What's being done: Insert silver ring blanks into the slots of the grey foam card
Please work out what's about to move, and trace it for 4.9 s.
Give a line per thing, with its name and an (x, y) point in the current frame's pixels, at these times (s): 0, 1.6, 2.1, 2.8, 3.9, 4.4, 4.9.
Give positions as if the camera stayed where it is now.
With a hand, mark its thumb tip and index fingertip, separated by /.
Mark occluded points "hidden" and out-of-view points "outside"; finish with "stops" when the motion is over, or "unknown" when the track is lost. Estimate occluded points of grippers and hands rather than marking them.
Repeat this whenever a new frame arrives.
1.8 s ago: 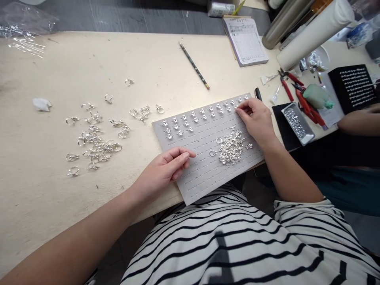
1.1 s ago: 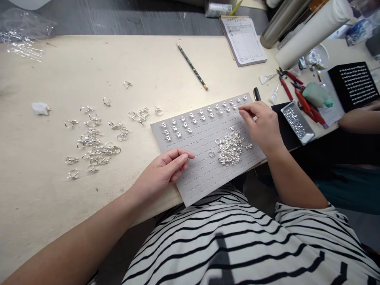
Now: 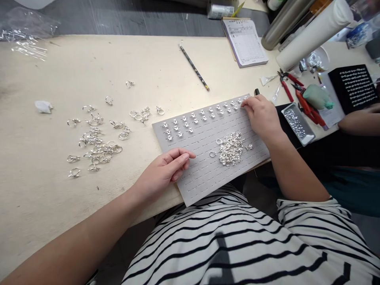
silver ring blank: (242, 105) (257, 104) (245, 103) (243, 105) (242, 103) hidden hidden
right hand: (245, 106)/(240, 108) (256, 96)/(252, 96) (245, 106)/(244, 105) (250, 107)/(242, 106) (243, 105)/(244, 105) unknown

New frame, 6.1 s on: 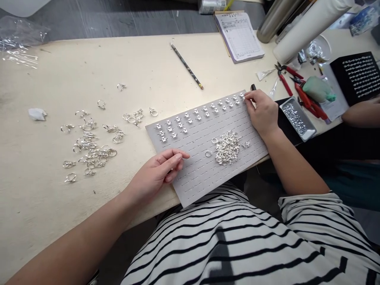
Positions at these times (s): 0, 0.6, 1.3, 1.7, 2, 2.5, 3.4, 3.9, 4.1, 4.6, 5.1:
silver ring blank: hidden hidden hidden hidden hidden hidden hidden hidden hidden (229, 132) (234, 121)
right hand: (247, 100)/(243, 100) (247, 101)/(244, 106) (247, 98)/(247, 96) (249, 98)/(243, 99) (248, 99)/(240, 102) (247, 99)/(243, 98) (244, 99)/(242, 103) (240, 100)/(244, 96) (244, 97)/(247, 97) (232, 131)/(229, 132) (238, 125)/(236, 124)

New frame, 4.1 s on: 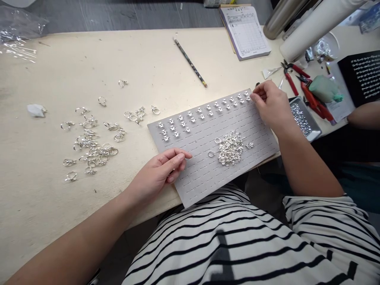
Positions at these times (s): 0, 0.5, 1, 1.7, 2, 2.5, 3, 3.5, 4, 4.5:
silver ring blank: hidden (233, 133) (239, 121) (235, 119) (223, 115) stops
right hand: (249, 96)/(252, 96) (235, 131)/(232, 132) (242, 125)/(240, 124) (239, 122)/(233, 117) (227, 118)/(222, 116) (229, 117)/(226, 114) (227, 111)/(220, 111) (222, 109)/(222, 110) (222, 109)/(222, 110) (238, 126)/(234, 123)

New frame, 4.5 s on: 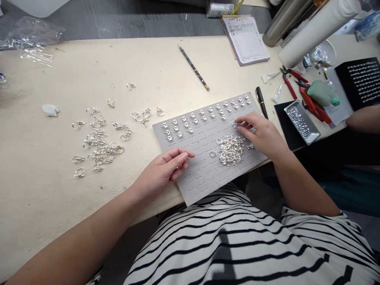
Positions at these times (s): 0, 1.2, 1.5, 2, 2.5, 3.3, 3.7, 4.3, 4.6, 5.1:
silver ring blank: (235, 124) (216, 121) stops
silver ring blank: hidden hidden (220, 140) (218, 133) (206, 124) stops
silver ring blank: hidden hidden hidden hidden hidden hidden hidden (214, 138) (214, 137) (208, 130)
right hand: (239, 127)/(235, 124) (223, 121)/(221, 124) (220, 139)/(224, 140) (218, 133)/(220, 135) (208, 125)/(209, 129) (221, 133)/(220, 136) (223, 141)/(226, 143) (220, 128)/(219, 130) (217, 137)/(215, 138) (208, 129)/(209, 132)

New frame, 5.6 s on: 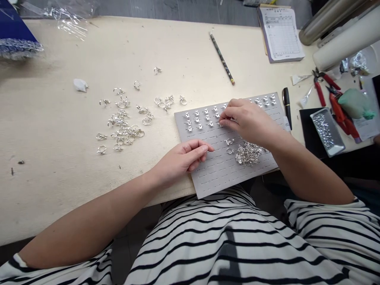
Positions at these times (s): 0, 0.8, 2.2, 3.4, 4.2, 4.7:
silver ring blank: (229, 142) (229, 143) (252, 113) (253, 113) (250, 112) (250, 112)
left hand: (210, 147)/(213, 153) (210, 147)/(213, 152) (210, 146)/(211, 152) (209, 146)/(211, 152) (210, 146)/(212, 152) (230, 160)/(227, 144)
right hand: (221, 120)/(220, 125) (231, 141)/(231, 140) (255, 113)/(259, 112) (259, 113)/(253, 114) (261, 119)/(253, 116) (231, 141)/(228, 142)

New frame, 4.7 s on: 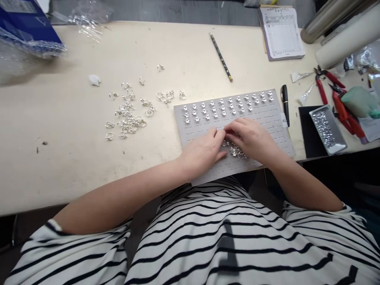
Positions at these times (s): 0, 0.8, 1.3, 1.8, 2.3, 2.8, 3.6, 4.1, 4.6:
silver ring blank: (225, 131) (204, 126) (190, 129) (184, 128) stops
silver ring blank: hidden hidden (195, 155) (183, 147) (193, 138) (197, 127) (191, 127) stops
small bunch of silver ring blanks: hidden hidden hidden (173, 158) (170, 158) (176, 156) (182, 155) (179, 150) (177, 149)
left hand: (225, 153)/(223, 138) (221, 152)/(220, 153) (193, 157)/(198, 156) (189, 150)/(193, 150) (182, 147)/(185, 143) (161, 135)/(177, 135) (197, 152)/(197, 142) (194, 144)/(195, 145) (190, 145)/(192, 149)
right hand: (226, 134)/(224, 135) (204, 125)/(207, 129) (190, 125)/(194, 125) (194, 152)/(183, 146) (197, 142)/(194, 140) (199, 128)/(201, 126) (199, 144)/(202, 146) (201, 143)/(197, 140) (194, 151)/(191, 146)

